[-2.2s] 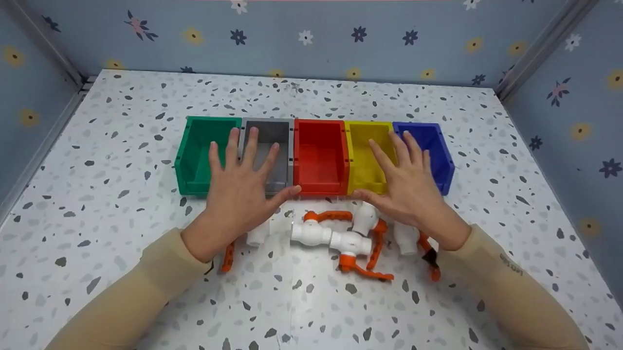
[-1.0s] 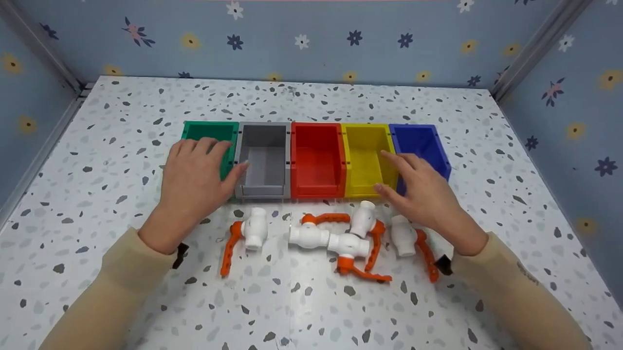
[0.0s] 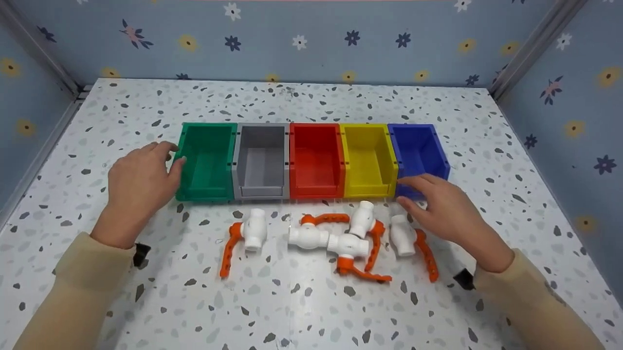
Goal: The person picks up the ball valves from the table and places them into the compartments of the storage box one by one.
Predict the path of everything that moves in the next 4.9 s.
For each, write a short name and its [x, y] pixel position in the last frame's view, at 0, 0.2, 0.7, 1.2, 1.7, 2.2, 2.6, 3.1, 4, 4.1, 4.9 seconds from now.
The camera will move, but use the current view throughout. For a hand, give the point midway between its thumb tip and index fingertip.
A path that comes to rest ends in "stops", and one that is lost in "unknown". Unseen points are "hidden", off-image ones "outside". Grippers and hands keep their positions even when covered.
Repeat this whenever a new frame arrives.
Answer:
white ball valve with orange handle: [405, 236] [405, 236] [405, 236] [405, 236] [404, 238] [406, 234] [410, 220] [415, 193] [420, 152] [418, 149] [412, 149]
right hand: [390, 187] [393, 191] [396, 209] [392, 229] [389, 237] [390, 232] [394, 217] [399, 193] [404, 154] [402, 150] [395, 150]

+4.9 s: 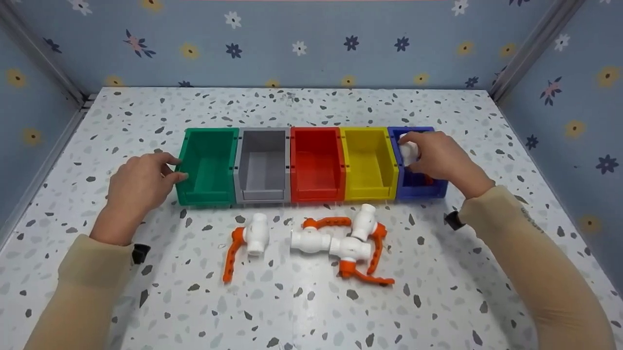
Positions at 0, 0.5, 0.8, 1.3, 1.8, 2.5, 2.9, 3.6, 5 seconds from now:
right hand: [396, 153] [395, 155] [395, 154] [397, 153] [393, 153] [367, 196] [358, 215] [353, 223] [356, 221]

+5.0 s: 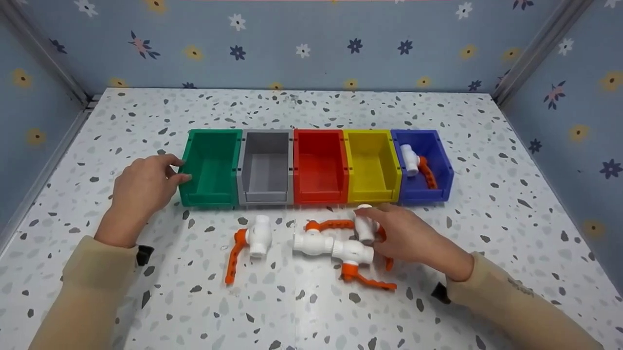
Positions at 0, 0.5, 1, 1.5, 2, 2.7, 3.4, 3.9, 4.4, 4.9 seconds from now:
white ball valve with orange handle: [366, 226] [368, 218] [370, 203] [368, 186] [367, 173] [363, 155] stops
right hand: [358, 224] [356, 219] [360, 205] [358, 189] [358, 174] [354, 154] [351, 151] [343, 154] stops

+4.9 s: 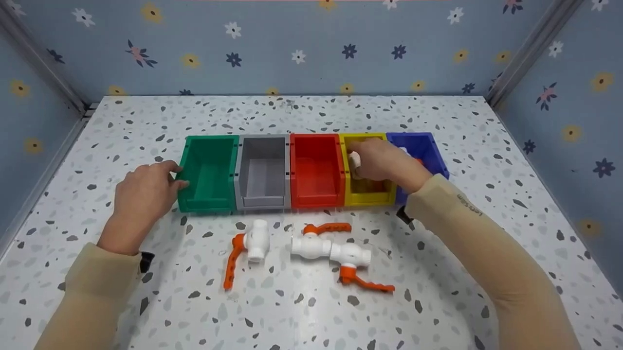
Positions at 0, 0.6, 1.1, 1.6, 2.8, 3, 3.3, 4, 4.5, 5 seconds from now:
white ball valve with orange handle: [311, 245] [311, 245] [311, 245] [311, 245] [308, 247] [307, 247] [308, 247] [298, 220] [304, 177] [313, 152]
right hand: [342, 159] [348, 170] [352, 201] [338, 234] [298, 243] [299, 246] [298, 246] [285, 218] [292, 172] [301, 144]

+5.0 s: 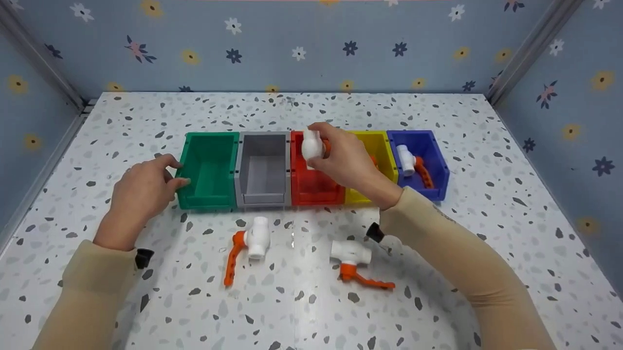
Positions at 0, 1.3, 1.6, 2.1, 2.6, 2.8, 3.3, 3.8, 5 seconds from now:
white ball valve with orange handle: [313, 149] [308, 155] [308, 159] [309, 160] [315, 162] stops
right hand: [301, 141] [302, 159] [302, 158] [304, 159] [306, 155] [310, 154] [349, 163] [391, 174] [433, 166]

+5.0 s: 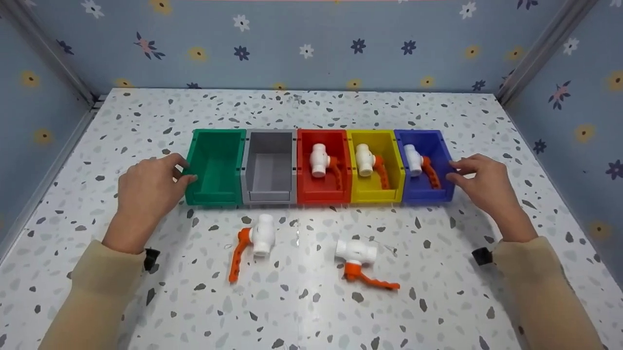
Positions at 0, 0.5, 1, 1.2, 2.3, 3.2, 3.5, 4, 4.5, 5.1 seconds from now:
white ball valve with orange handle: [356, 254] [356, 254] [356, 254] [356, 254] [359, 254] [345, 253] [348, 257] [349, 253] [334, 237] [302, 197]
left hand: [181, 170] [216, 176] [291, 214] [317, 236] [357, 252] [343, 248] [344, 255] [345, 250] [335, 239] [306, 203]

